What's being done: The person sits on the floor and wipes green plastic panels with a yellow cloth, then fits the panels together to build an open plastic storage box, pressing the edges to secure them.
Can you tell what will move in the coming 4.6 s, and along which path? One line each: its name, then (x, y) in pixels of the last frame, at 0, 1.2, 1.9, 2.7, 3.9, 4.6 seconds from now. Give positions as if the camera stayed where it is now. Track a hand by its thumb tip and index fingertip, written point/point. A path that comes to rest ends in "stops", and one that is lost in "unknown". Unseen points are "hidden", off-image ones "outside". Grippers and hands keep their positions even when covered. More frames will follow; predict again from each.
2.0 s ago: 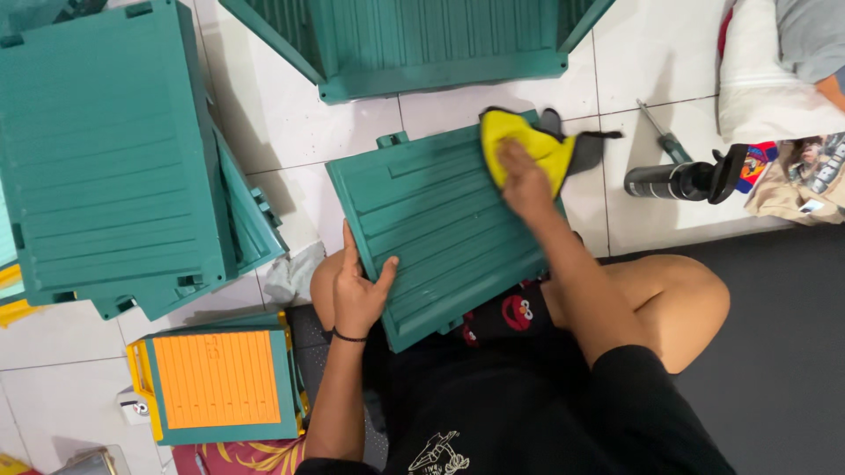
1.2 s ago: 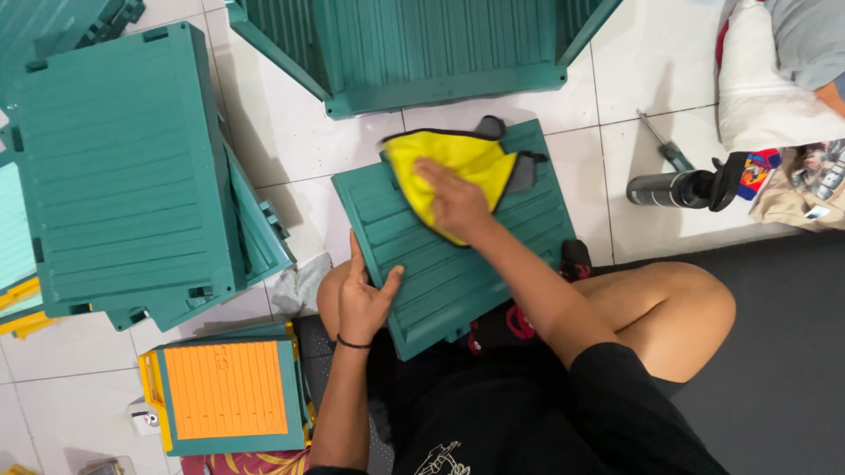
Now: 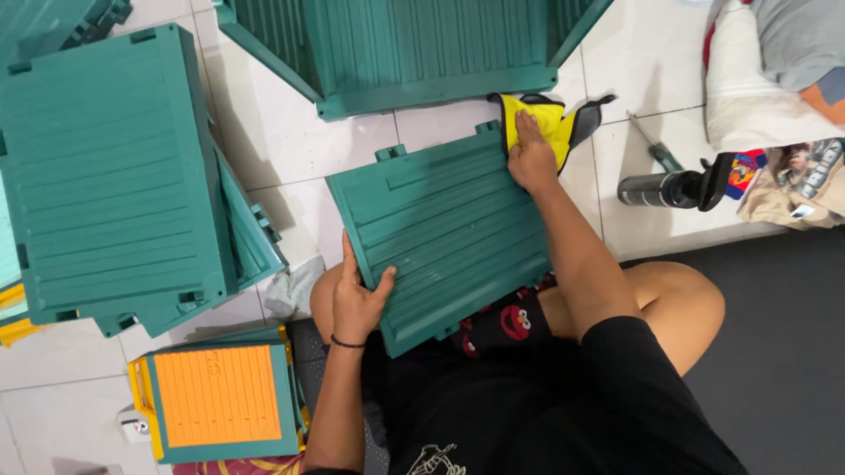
yellow and gray cloth: (544, 129) (468, 182) (422, 175) (560, 142) (537, 190) (536, 187)
right hand: (518, 141)/(520, 103) (435, 223)/(427, 191) (390, 236)/(382, 190) (513, 157)/(533, 125) (509, 162)/(533, 134) (516, 160)/(529, 140)

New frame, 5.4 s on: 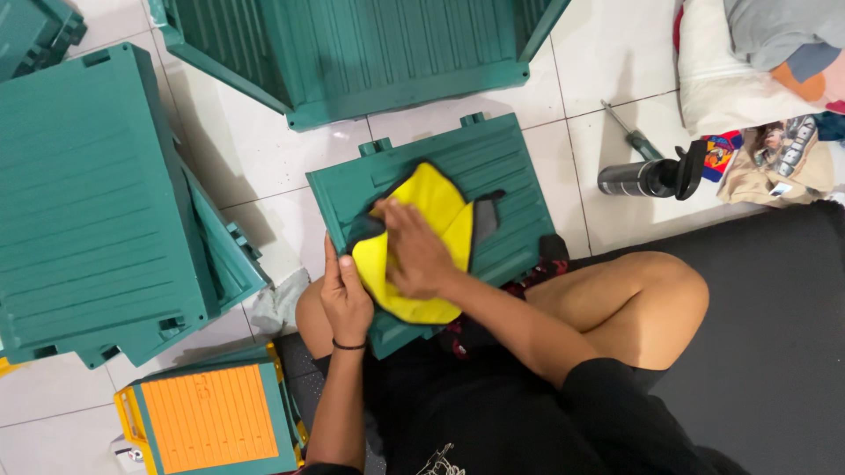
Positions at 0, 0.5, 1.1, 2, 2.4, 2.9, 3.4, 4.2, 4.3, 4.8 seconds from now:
green ribbed plastic panel: (432, 231) (428, 230) (445, 212) (440, 147) (445, 142) (447, 142) (430, 156) stops
yellow and gray cloth: (420, 244) (530, 190) (622, 161) (560, 163) (508, 166) (471, 210) (468, 199) (524, 229) (522, 224) (527, 242)
left hand: (348, 259)/(330, 232) (346, 256)/(331, 235) (411, 329)/(425, 310) (370, 202)/(370, 203) (398, 229)/(382, 188) (429, 229)/(403, 185) (485, 199)/(480, 185) (514, 267)/(487, 225) (510, 250)/(497, 234) (501, 246)/(495, 226)
right hand: (390, 267)/(387, 212) (501, 169)/(516, 136) (666, 155)/(653, 134) (603, 143)/(591, 137) (489, 177)/(490, 168) (497, 192)/(492, 186) (509, 214)/(493, 203) (594, 215)/(520, 211) (577, 212)/(534, 197) (546, 217)/(554, 201)

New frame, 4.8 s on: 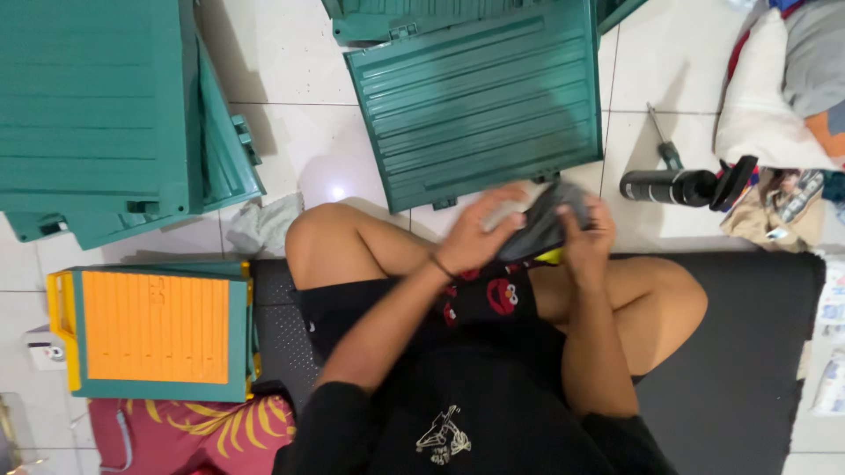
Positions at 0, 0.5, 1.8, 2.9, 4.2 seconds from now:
green ribbed plastic panel: (481, 106) (483, 107) (488, 136) (507, 153) (503, 113)
yellow and gray cloth: (544, 224) (570, 159) (565, 193) (522, 199) (572, 160)
left hand: (521, 220)/(521, 198) (416, 228)/(394, 136) (416, 230)/(415, 160) (420, 239)/(445, 166) (431, 197)/(392, 120)
right hand: (565, 206)/(578, 192) (534, 156)/(537, 149) (550, 197)/(546, 182) (484, 204)/(482, 200) (533, 156)/(528, 150)

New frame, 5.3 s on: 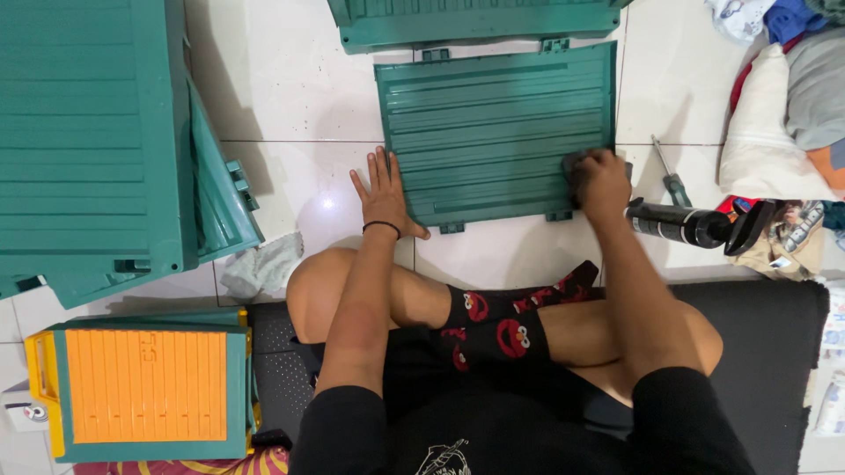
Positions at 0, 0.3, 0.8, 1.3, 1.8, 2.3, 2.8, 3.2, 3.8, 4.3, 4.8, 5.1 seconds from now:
yellow and gray cloth: (597, 179) (461, 192) (604, 184) (489, 194) (621, 185) (485, 192) (508, 190) (555, 185) (440, 184) (491, 194) (484, 187) (454, 177)
right hand: (582, 169)/(576, 163) (432, 210)/(427, 207) (580, 202)/(575, 198) (454, 216)/(450, 216) (597, 207)/(583, 206) (455, 223)/(440, 220) (483, 224)/(468, 222) (524, 217)/(510, 214) (413, 221)/(402, 218) (454, 189)/(447, 181) (445, 177)/(436, 163) (414, 193)/(404, 176)

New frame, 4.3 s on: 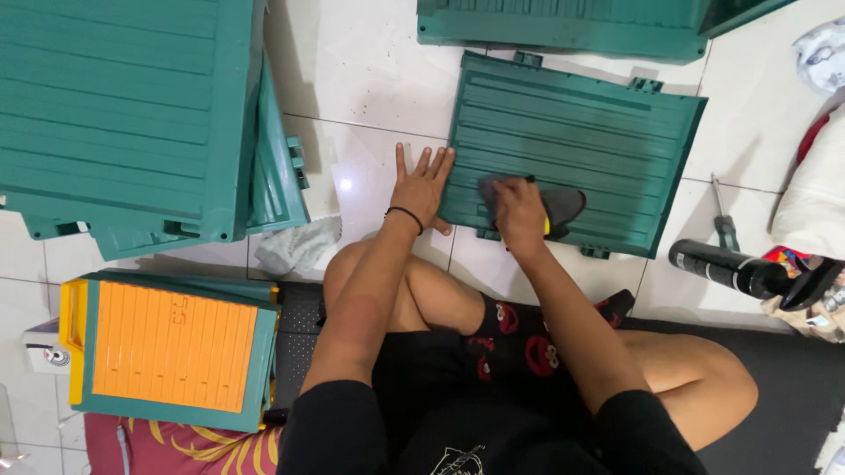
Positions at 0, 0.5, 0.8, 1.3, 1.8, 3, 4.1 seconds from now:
yellow and gray cloth: (536, 206) (530, 198) (501, 183) (639, 220) (630, 220) (595, 219) (529, 156)
left hand: (446, 237)/(449, 149) (446, 236)/(446, 149) (445, 235)/(444, 148) (447, 237)/(443, 148) (465, 227)/(458, 150) (463, 232)/(456, 152) (463, 234)/(452, 157)
right hand: (499, 195)/(493, 185) (492, 181)/(485, 166) (457, 193)/(451, 174) (611, 195)/(631, 178) (592, 204)/(619, 177) (553, 203)/(573, 173) (488, 169)/(491, 140)

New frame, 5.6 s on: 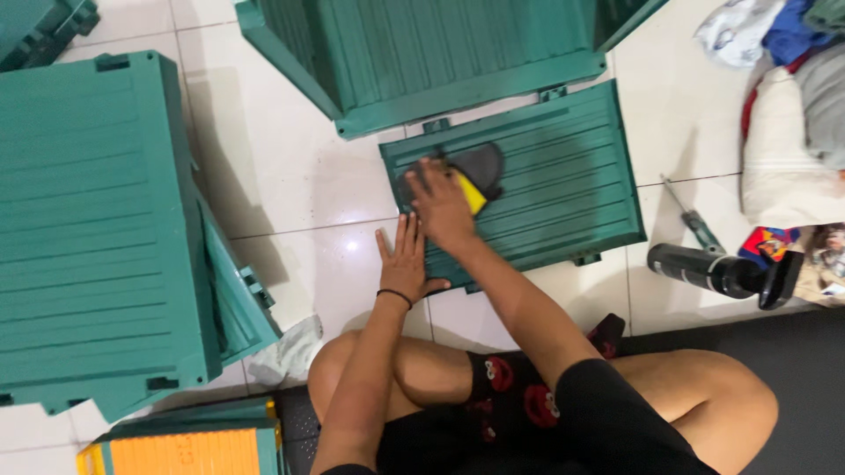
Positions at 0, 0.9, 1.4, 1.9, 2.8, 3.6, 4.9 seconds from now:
green ribbed plastic panel: (516, 189) (514, 183) (514, 184) (514, 183) (523, 195) (533, 198) (523, 245)
yellow and gray cloth: (461, 181) (529, 154) (557, 124) (538, 142) (571, 135) (451, 162) (470, 250)
left hand: (449, 288)/(416, 223) (450, 285)/(414, 219) (452, 286)/(416, 220) (450, 287)/(415, 220) (452, 290)/(425, 218) (453, 288)/(430, 216) (435, 222)/(428, 191)
right hand: (419, 200)/(414, 168) (474, 151)/(491, 120) (521, 138)/(518, 117) (479, 139)/(506, 105) (519, 165)/(518, 127) (419, 170)/(428, 139) (430, 270)/(425, 255)

